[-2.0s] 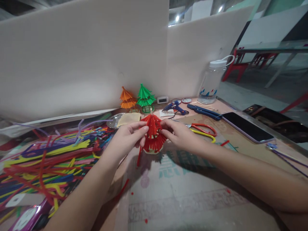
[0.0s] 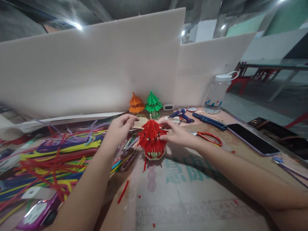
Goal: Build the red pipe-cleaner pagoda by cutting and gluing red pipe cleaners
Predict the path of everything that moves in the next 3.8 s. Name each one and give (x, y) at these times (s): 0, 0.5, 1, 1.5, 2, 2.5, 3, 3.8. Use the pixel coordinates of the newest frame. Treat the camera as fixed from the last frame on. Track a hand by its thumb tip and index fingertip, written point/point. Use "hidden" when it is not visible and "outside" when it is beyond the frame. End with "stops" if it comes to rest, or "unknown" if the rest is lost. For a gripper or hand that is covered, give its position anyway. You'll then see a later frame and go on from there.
red pipe-cleaner pagoda: (153, 140) (151, 141) (148, 145) (146, 147) (170, 138) (172, 138) (173, 137) (170, 142)
left hand: (138, 117)/(137, 123) (143, 121)/(142, 124) (144, 122)/(142, 124) (141, 118)/(143, 119) (144, 120)/(143, 137) (166, 116)/(166, 114) (169, 118)/(171, 113) (174, 120)/(175, 121)
right hand: (158, 138)/(157, 126) (157, 134)/(155, 132) (159, 137)/(154, 131) (150, 137)/(146, 136) (173, 130)/(173, 128) (180, 122)/(177, 119) (175, 127)/(181, 128) (179, 134)/(173, 133)

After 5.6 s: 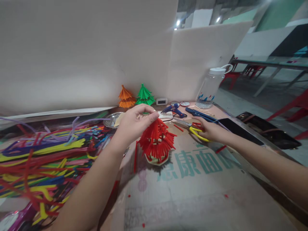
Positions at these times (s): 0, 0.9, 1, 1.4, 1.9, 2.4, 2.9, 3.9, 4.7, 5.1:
scissors with red and yellow handles: (193, 130) (198, 144) (195, 143) (194, 144) (192, 145) (190, 144) (191, 145) (190, 147) (190, 136) (199, 145)
left hand: (159, 113)/(155, 117) (158, 114)/(152, 118) (158, 114)/(153, 118) (156, 125)/(156, 118) (148, 139)/(155, 115) unknown
right hand: (195, 130)/(192, 119) (195, 156)/(185, 147) (192, 154)/(183, 146) (191, 154)/(182, 147) (189, 157)/(181, 150) (189, 156)/(180, 150) (187, 159)/(181, 151) (189, 158)/(180, 153) (189, 138)/(187, 132) (167, 125)/(163, 118)

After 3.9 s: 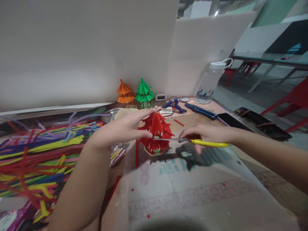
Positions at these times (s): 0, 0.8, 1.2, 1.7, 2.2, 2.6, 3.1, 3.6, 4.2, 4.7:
scissors with red and yellow handles: (192, 141) (190, 131) (204, 138) stops
left hand: (153, 134)/(158, 111) (158, 126)/(153, 93) (151, 119)/(151, 126) (156, 123)/(160, 121) (159, 119)/(160, 123) (157, 120)/(159, 124) (149, 114)/(145, 116) (154, 117)/(154, 109) (151, 116)/(151, 107) (153, 115)/(154, 115)
right hand: (192, 151)/(182, 147) (189, 132)/(187, 127) (170, 119)/(166, 112) (159, 117)/(154, 112) (160, 116)/(156, 111) (163, 115)/(156, 111) (161, 115)/(156, 112) (159, 116)/(154, 113) (156, 129)/(161, 125) (153, 134)/(155, 127)

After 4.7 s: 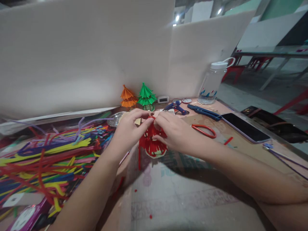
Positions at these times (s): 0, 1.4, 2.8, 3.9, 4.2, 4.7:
red pipe-cleaner pagoda: (154, 138) (157, 138) (157, 140) (165, 126) stops
left hand: (152, 119)/(153, 118) (153, 119)/(156, 118) (143, 116)/(137, 119) (140, 126)/(133, 130) (137, 135)/(134, 141) (139, 140)/(135, 145)
right hand: (153, 136)/(155, 129) (155, 134)/(151, 117) (166, 127)/(152, 122) (174, 118)/(168, 108) (179, 110)/(174, 100) (182, 106)/(176, 100)

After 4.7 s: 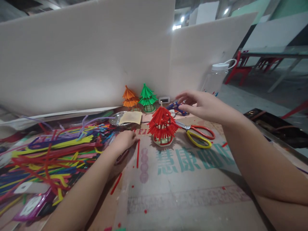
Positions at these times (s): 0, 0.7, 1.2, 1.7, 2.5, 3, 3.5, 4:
short red pipe cleaner piece: (138, 154) hidden hidden (144, 159) (137, 137) (140, 136) (141, 140) (141, 119)
left hand: (139, 139)/(134, 144) (146, 132)/(146, 130) (159, 142)/(157, 149) (154, 163)/(147, 171) (154, 144)/(145, 145) (154, 139)/(144, 145) (157, 143)/(157, 143) (146, 117)/(148, 118)
right hand: (179, 107)/(174, 101) (176, 112)/(172, 107) (175, 112)/(171, 108) (177, 111)/(173, 107) (182, 109)/(184, 108) (183, 108)/(184, 107) (183, 108)/(183, 105) (176, 114)/(176, 110)

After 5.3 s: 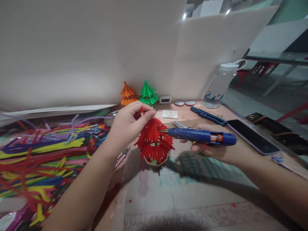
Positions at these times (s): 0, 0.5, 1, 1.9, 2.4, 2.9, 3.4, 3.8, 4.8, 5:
red pipe-cleaner pagoda: (154, 141) (156, 137) (157, 137) (158, 137) (160, 137) (160, 136) (161, 137) stops
blue hot glue gun: (200, 135) (198, 139) (194, 142) (194, 142) (195, 141) (197, 141) (197, 137) (195, 139) (198, 136) (199, 135)
left hand: (154, 112)/(154, 115) (155, 112)/(155, 115) (155, 113)/(156, 115) (157, 129)/(158, 119) (156, 135)/(160, 118) (157, 136)/(160, 118) (158, 136)/(161, 117) (158, 135)/(162, 119) stops
right hand: (186, 148)/(192, 145) (184, 149)/(185, 137) (183, 151)/(182, 138) (182, 150)/(181, 137) (184, 150)/(182, 136) (185, 149)/(184, 138) (186, 147)/(190, 141) (185, 149)/(183, 137) (185, 144)/(186, 135) (185, 143)/(186, 134)

